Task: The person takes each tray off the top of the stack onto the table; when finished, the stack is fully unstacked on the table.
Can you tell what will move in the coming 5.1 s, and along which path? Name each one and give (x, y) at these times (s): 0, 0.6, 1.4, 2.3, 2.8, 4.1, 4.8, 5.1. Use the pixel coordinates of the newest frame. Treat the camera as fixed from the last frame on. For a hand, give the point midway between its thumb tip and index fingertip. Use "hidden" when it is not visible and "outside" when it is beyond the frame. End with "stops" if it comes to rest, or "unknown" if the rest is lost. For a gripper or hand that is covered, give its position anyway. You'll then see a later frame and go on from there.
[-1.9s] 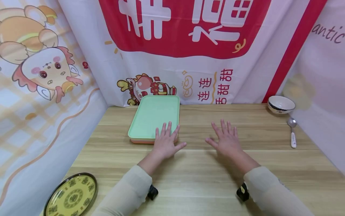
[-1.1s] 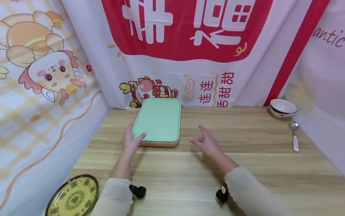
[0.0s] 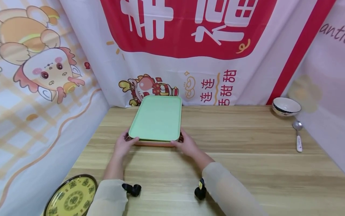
green tray: (157, 118) (157, 116) (139, 107) (103, 124) (107, 126) (108, 130) stops
left hand: (132, 132) (130, 128) (106, 120) (68, 133) (72, 139) (91, 132) (128, 130) (131, 135)

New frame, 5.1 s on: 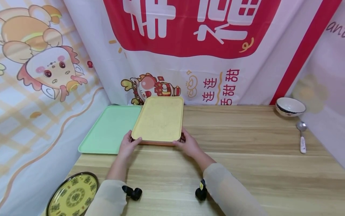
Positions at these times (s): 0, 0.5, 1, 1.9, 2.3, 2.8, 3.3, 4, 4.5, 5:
yellow tray: (159, 118) (158, 116) (157, 115) (180, 108) (200, 112) (206, 121) (204, 122) stops
right hand: (174, 133) (174, 129) (175, 127) (205, 124) (223, 127) (228, 133) (227, 134) (224, 140) (222, 132) (195, 131)

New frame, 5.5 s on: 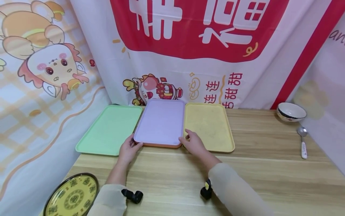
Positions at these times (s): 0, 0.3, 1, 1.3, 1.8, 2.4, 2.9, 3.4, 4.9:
purple tray: (161, 122) (161, 122) (160, 120) (160, 120) (160, 119) (179, 112) (213, 108) (245, 112) (258, 128)
right hand: (180, 133) (178, 135) (179, 133) (178, 131) (180, 129) (203, 125) (236, 124) (273, 129) (289, 140)

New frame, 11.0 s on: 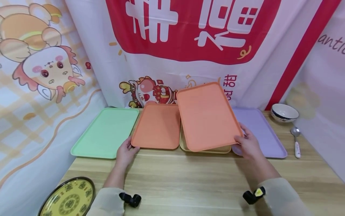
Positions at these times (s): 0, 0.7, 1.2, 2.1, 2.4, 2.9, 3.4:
orange tray: (208, 117) (214, 146) (212, 162) (210, 176) (209, 177) (207, 180) (206, 183)
right hand: (233, 129) (247, 132) (240, 137) (231, 144) (230, 147) (228, 152) (227, 154)

